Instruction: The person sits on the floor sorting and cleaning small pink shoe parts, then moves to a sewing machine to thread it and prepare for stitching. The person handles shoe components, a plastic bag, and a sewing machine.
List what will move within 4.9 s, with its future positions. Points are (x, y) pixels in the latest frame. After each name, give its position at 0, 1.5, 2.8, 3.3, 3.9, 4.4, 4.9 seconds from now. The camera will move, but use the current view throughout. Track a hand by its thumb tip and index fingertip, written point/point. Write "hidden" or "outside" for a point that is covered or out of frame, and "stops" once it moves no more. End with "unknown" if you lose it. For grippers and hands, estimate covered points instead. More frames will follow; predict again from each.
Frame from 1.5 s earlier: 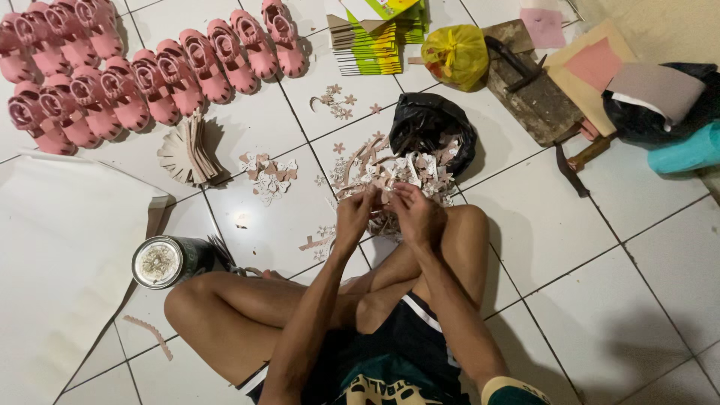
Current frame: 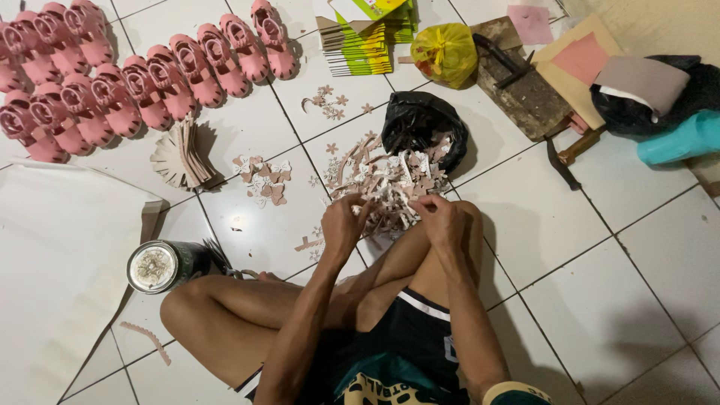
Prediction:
pink bow-shaped cutout: hidden hidden (387, 203) (385, 209) (282, 174) hidden hidden
left hand: (372, 203)/(368, 205) (346, 198)/(340, 190) (370, 200)/(372, 193) (382, 208)/(376, 192) (285, 182)/(272, 169) (372, 199)/(362, 186) (371, 188)/(366, 188)
right hand: (415, 206)/(421, 204) (418, 178)/(420, 174) (401, 204)/(398, 200) (409, 203)/(403, 201) (428, 188)/(425, 179) (418, 196)/(423, 180) (413, 191)/(417, 176)

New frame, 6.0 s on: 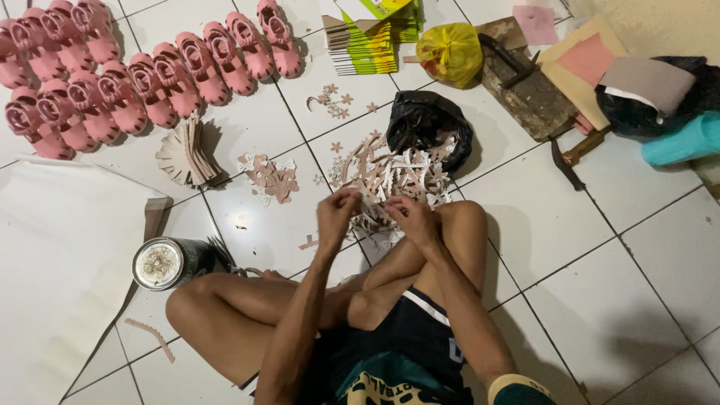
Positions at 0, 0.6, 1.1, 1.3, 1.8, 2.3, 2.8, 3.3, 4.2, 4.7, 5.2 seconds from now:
pink bow-shaped cutout: hidden hidden hidden hidden (400, 187) (394, 192) (379, 197) (263, 174) hidden hidden hidden
left hand: (357, 195)/(358, 192) (311, 189)/(301, 180) (342, 195)/(336, 188) (346, 194)/(340, 187) (385, 196)/(381, 187) (382, 199)/(382, 194) (371, 202)/(373, 198) (278, 179)/(259, 179) (341, 241)/(338, 224) stops
right hand: (388, 210)/(388, 200) (437, 158)/(441, 156) (440, 139)/(442, 136) (445, 140)/(445, 138) (412, 189)/(415, 178) (411, 193)/(402, 184) (387, 190)/(384, 178) (393, 201)/(394, 190) (420, 181)/(432, 162) (411, 183)/(411, 173) (390, 189)/(401, 189)

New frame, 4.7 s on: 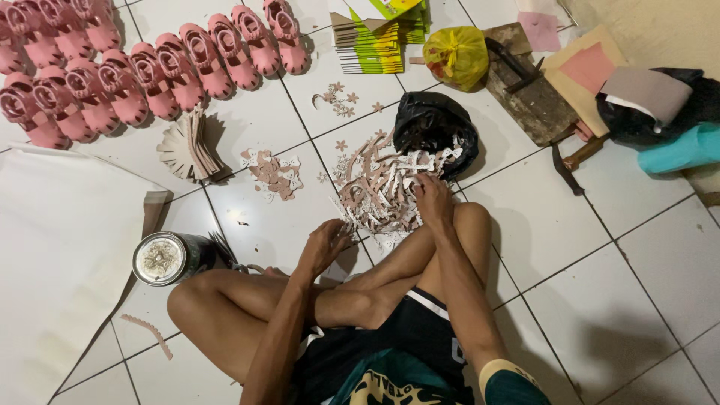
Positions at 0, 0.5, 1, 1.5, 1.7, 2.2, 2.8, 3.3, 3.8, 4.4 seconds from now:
black plastic bag: (435, 129) (435, 129) (435, 129) (435, 129) (435, 129) (435, 129) (442, 117) (448, 112) (458, 115) (448, 129)
heap of pink and white scrap strips: (386, 187) (386, 187) (386, 187) (386, 187) (386, 187) (401, 182) (434, 150) (436, 149) (448, 151) (451, 141)
pink bow-shaped cutout: hidden (398, 193) (375, 207) (264, 168) hidden hidden hidden hidden hidden hidden
left hand: (344, 238)/(342, 222) (347, 237)/(343, 222) (356, 228)/(351, 213) (284, 192)/(252, 180) (337, 219)/(324, 211) (405, 176)/(397, 183) (427, 136)/(414, 123) (420, 124)/(418, 119) (436, 146)/(420, 138) (437, 120)/(421, 121)
right hand: (416, 183)/(416, 173) (395, 189)/(406, 189) (385, 202)/(389, 196) (412, 191)/(426, 180) (380, 213)/(421, 161) (404, 193)/(414, 170) (434, 142)/(431, 148) (441, 132)/(434, 137) (463, 132)/(453, 134) (464, 134)/(492, 117)

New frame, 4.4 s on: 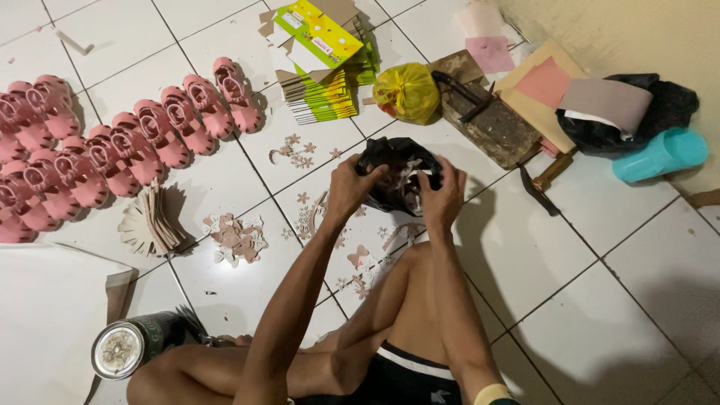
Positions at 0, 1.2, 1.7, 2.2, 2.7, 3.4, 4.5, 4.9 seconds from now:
black plastic bag: (399, 174) (417, 144) stops
bunch of small flower-shaped scraps: (343, 231) (343, 231) (334, 222) (335, 220) (343, 237) (332, 238) (339, 208) (341, 209)
left hand: (384, 168)/(371, 170) (321, 219)/(304, 199) (303, 172)/(273, 152) (334, 170)/(330, 145) (321, 241)/(310, 218) (291, 317)/(279, 278) (333, 188)/(328, 189) (352, 193)/(361, 180)
right hand: (419, 174)/(444, 155) (348, 211)/(360, 182) (332, 200)/(350, 159) (320, 196)/(333, 149) (368, 272)/(380, 218) (337, 268)/(353, 224) (318, 226)/(338, 187) (320, 225)/(349, 177)

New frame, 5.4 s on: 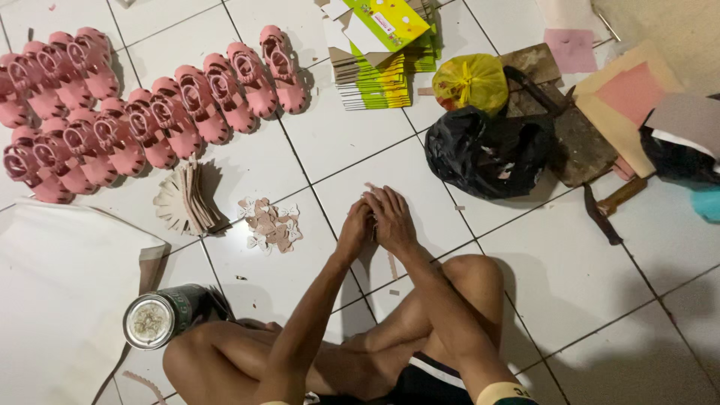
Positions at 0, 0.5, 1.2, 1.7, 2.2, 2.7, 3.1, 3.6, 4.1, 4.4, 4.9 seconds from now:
bunch of small flower-shaped scraps: (371, 223) (412, 210) hidden hidden hidden hidden hidden hidden hidden hidden hidden
left hand: (378, 218)/(382, 201) (391, 193)/(389, 178) (471, 158)/(473, 131) (409, 179)/(402, 158) (324, 256)/(321, 245) (314, 328)/(298, 313) (323, 291)/(320, 286) (403, 264)/(395, 237) (333, 271)/(333, 259) (343, 273)/(341, 260) (321, 281)/(318, 277)
right hand: (374, 213)/(365, 187) (410, 197)/(404, 207) (480, 121)/(485, 132) (494, 201)/(514, 201) (464, 224)/(465, 219) (480, 162)/(489, 148) (357, 246)/(356, 239) (404, 234)/(400, 224) (475, 172)/(478, 157) (365, 255)/(367, 240) (361, 265)/(365, 255)

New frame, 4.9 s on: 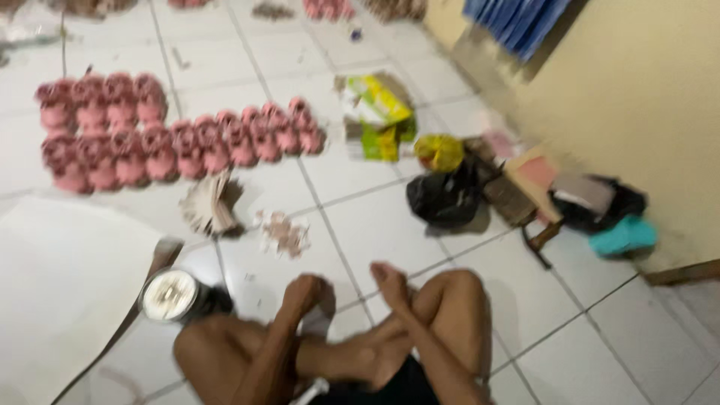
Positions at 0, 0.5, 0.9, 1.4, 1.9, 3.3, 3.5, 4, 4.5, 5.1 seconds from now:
black plastic bag: (443, 198) (443, 198) (443, 198) (436, 201) (412, 247) (358, 262) (357, 261) (364, 267) (370, 263) (531, 178)
left hand: (329, 279)/(324, 279) (300, 277)/(293, 273) (297, 272)/(293, 266) (428, 207)/(424, 194) (385, 231)/(386, 203) (373, 245)/(367, 241) (377, 263)/(375, 237) (341, 253)/(336, 244) (395, 273)/(388, 249) (362, 288)/(364, 280)
right hand: (367, 263)/(369, 256) (338, 302)/(340, 278) (362, 269)/(358, 257) (465, 171)/(485, 153) (467, 230)/(472, 211) (389, 241)/(391, 257) (376, 251)/(378, 269) (394, 249)/(395, 240) (396, 258)/(398, 252) (549, 170)/(548, 175)

